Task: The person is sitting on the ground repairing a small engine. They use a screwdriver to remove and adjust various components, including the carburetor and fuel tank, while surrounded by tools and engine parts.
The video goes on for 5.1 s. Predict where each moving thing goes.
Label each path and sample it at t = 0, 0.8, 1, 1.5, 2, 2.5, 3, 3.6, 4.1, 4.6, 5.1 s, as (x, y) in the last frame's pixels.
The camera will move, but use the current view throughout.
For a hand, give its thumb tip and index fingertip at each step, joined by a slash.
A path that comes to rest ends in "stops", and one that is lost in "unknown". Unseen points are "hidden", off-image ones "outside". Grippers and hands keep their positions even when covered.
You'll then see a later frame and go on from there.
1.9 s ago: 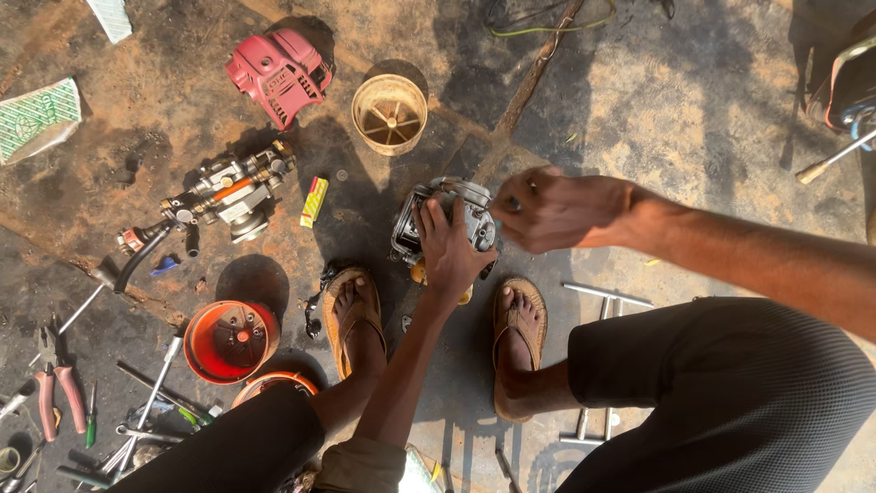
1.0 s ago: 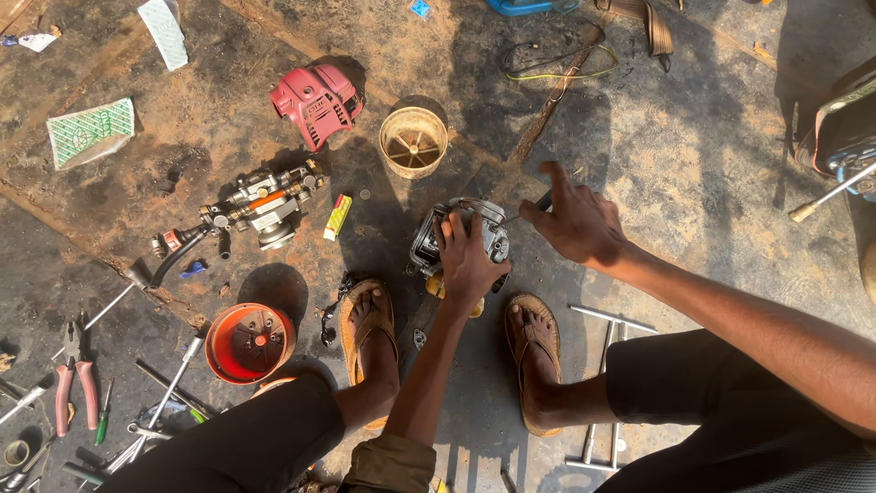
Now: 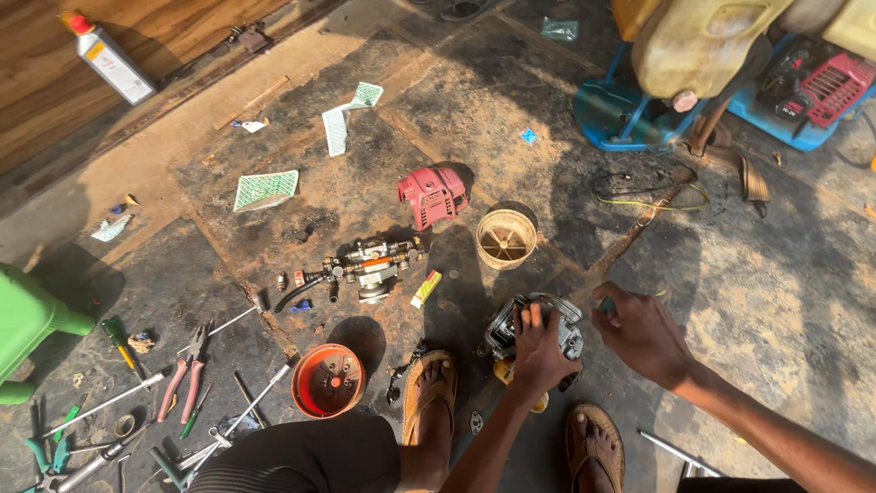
teal T-handle screwdriver: (602, 308) (589, 312) (584, 302) (603, 316) (602, 309) (608, 327) (604, 319) (593, 300) (595, 317) (599, 304) (586, 296)
left hand: (579, 363)/(553, 306) (571, 366)/(544, 308) (572, 363)/(546, 306) (580, 367)/(555, 309) (582, 362)/(553, 306) (593, 329)/(595, 310) (588, 324)/(595, 322) (581, 325)/(593, 320) (580, 319)/(593, 313) (581, 322)/(588, 311) (575, 322)/(599, 312)
right hand: (598, 314)/(599, 295) (589, 311)/(588, 306) (627, 333)/(584, 286) (597, 328)/(603, 314) (614, 318)/(591, 310) (616, 317)/(576, 314) (623, 302)/(627, 306) (607, 319)/(605, 329) (612, 303)/(633, 307) (595, 331)/(638, 321) (626, 307)/(615, 322)

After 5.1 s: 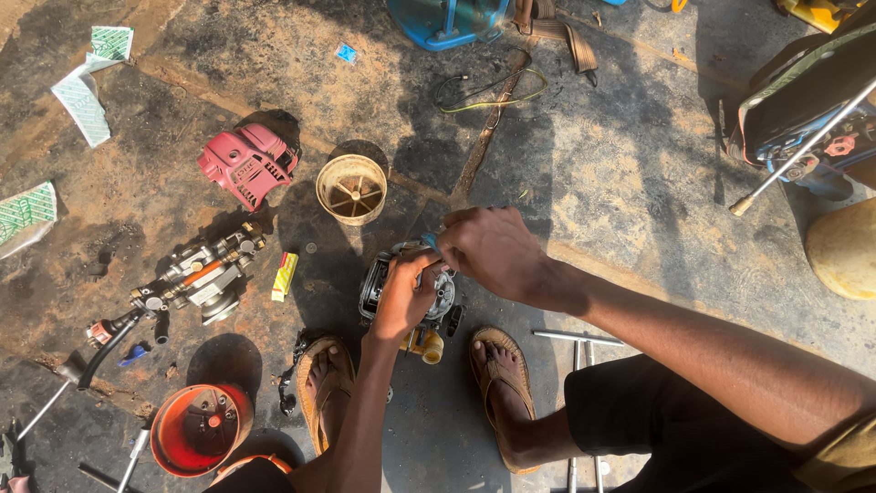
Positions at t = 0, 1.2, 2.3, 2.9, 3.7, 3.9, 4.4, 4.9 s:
teal T-handle screwdriver: (430, 242) (457, 265) hidden (454, 254) (439, 257) (443, 262) (448, 252) (438, 250)
left hand: (430, 270)/(450, 252) (444, 271)/(460, 262) (409, 272)/(420, 243) (417, 263)/(419, 243) (432, 273)/(449, 255) (434, 268)/(443, 254) (445, 270)/(445, 262) (436, 262)/(441, 256)
right hand: (471, 241)/(465, 260) (480, 238)/(469, 258) (457, 260)/(461, 266) (438, 264)/(461, 238) (456, 241)/(454, 258) (448, 222)/(451, 228) (453, 268)/(452, 259) (428, 269)/(423, 216)

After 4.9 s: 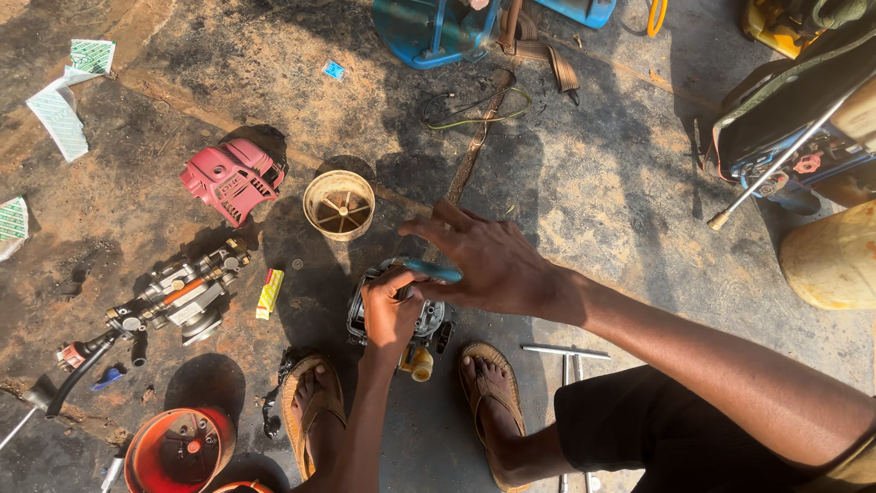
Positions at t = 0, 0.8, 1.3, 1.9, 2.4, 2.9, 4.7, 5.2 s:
teal T-handle screwdriver: (431, 271) (428, 288) (423, 247) (473, 183) (458, 208) (454, 203) hidden (441, 194)
left hand: (428, 281)/(432, 274) (443, 288)/(430, 270) (425, 283)/(419, 278) (420, 306)/(412, 299) (421, 317)/(419, 298) (419, 312)/(436, 293) unknown
right hand: (421, 291)/(415, 236) (437, 302)/(416, 275) (437, 252)/(423, 250) (489, 173)/(490, 161) (453, 195)/(442, 186) (449, 197)/(441, 192) (409, 188)/(404, 170) (436, 208)/(436, 191)

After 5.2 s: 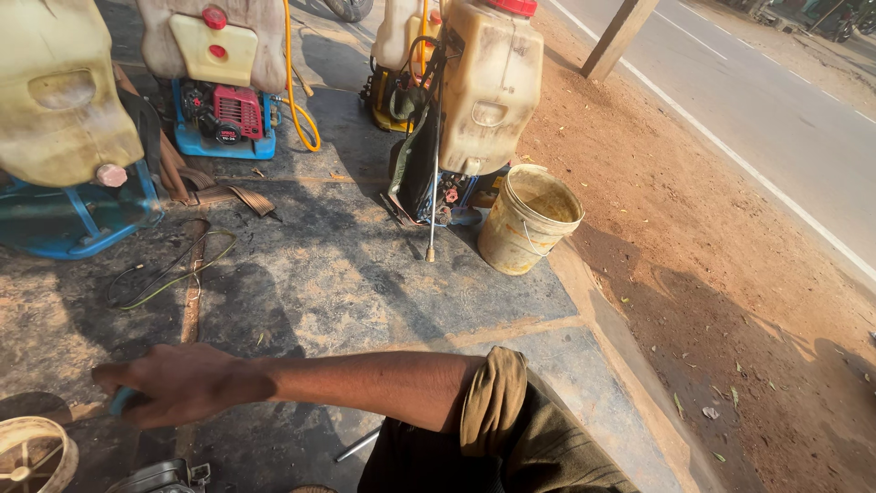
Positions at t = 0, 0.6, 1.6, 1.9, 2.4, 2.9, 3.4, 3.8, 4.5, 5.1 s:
teal T-handle screwdriver: (120, 401) (125, 394) (80, 461) (139, 425) (208, 387) (255, 361) (243, 346) (304, 379) (309, 424) (312, 462)
black engine cover with short hose: outside outside outside outside outside outside outside outside outside (68, 470)
left hand: (207, 474)/(212, 448) outside/(199, 481) outside outside outside outside outside outside outside outside
right hand: (117, 420)/(117, 400) (143, 406)/(127, 390) (125, 449)/(118, 430) (176, 417)/(167, 405) unknown

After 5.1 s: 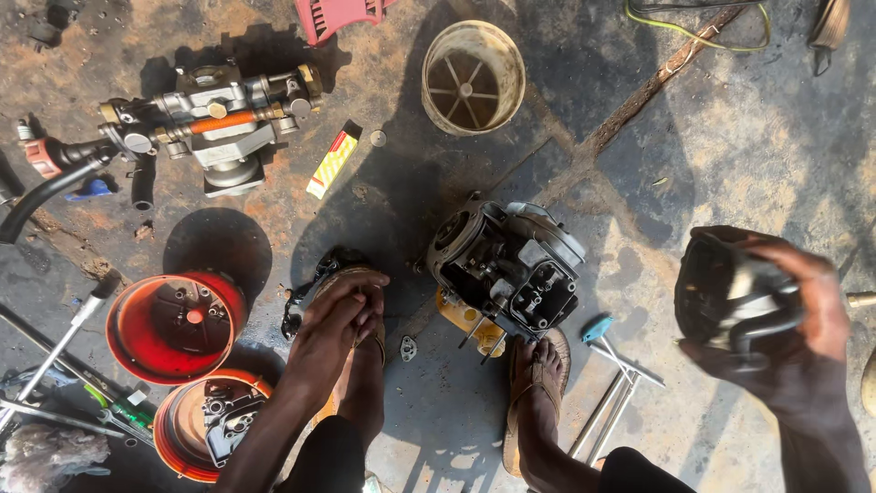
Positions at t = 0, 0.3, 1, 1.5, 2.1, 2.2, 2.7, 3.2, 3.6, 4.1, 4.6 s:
small engine with yellow fuel tank: (505, 273) (505, 273) (505, 273) (505, 273) (505, 273) (505, 273) (505, 281) (498, 289) (558, 267) (512, 265) (518, 263)
teal T-handle screwdriver: (602, 337) (602, 337) (602, 337) (602, 337) (602, 337) (602, 337) (602, 337) (602, 337) (602, 337) (602, 337) (626, 338)
black engine cover with short hose: (736, 299) (591, 340) (547, 356) (652, 322) (661, 317) (659, 317) (671, 322) stops
left hand: (362, 295)/(384, 282) (472, 329)/(482, 331) (547, 307)/(546, 344) (423, 285)/(449, 311) (487, 289)/(482, 294) (507, 298)/(493, 275) (531, 367)/(542, 261) (518, 359)/(543, 273) (531, 314)/(582, 250) (485, 340)/(478, 260) (488, 344)/(473, 260)
right hand: (674, 349)/(718, 262) (678, 323)/(578, 302) (599, 293)/(543, 350) (690, 315)/(633, 281) (688, 309)/(673, 303) (685, 313)/(671, 307) (644, 307)/(648, 288) (540, 243)/(516, 231) (607, 249)/(597, 225) (583, 336)/(576, 316) (583, 343)/(590, 321)

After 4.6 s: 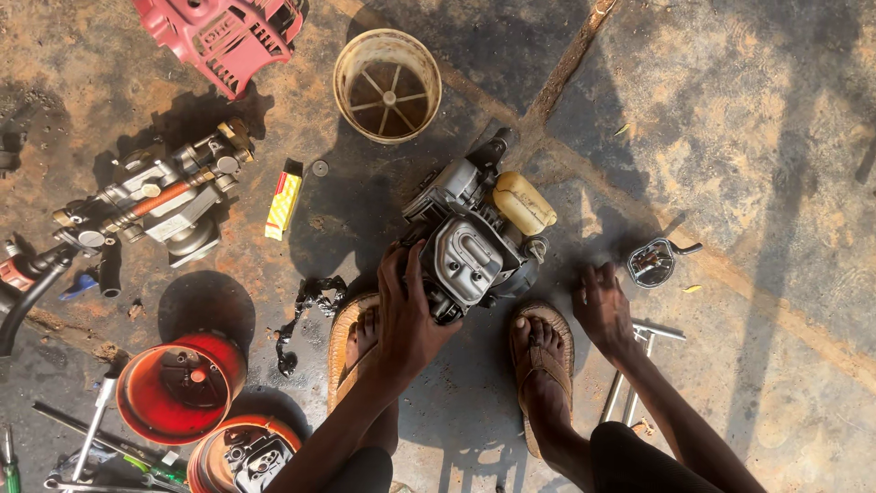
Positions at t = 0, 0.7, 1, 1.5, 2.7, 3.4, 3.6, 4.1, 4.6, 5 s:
small engine with yellow fuel tank: (476, 233) (462, 230) (458, 230) (458, 233) (470, 225) (422, 267) (406, 258) (397, 249) stops
teal T-handle screwdriver: (609, 292) (631, 285) (642, 282) (590, 217) (703, 243) (608, 269) (566, 265) (491, 248) (477, 234) (467, 218)
left hand: (461, 321)/(416, 245) (451, 317)/(397, 249) (455, 321)/(398, 247) (455, 324)/(398, 252) (474, 305)/(399, 210) (378, 270)/(350, 233) (368, 243)/(354, 211) (359, 236)/(353, 209) (359, 234)/(349, 208) (358, 232)/(343, 202)
right hand: (578, 292)/(581, 268) (593, 278)/(584, 262) (626, 273)/(635, 247) (573, 193)/(574, 185) (708, 224)/(709, 212) (600, 248)/(611, 231) (557, 250)/(571, 233) (488, 235)/(492, 221) (470, 220)/(474, 205) (456, 202)/(458, 189)

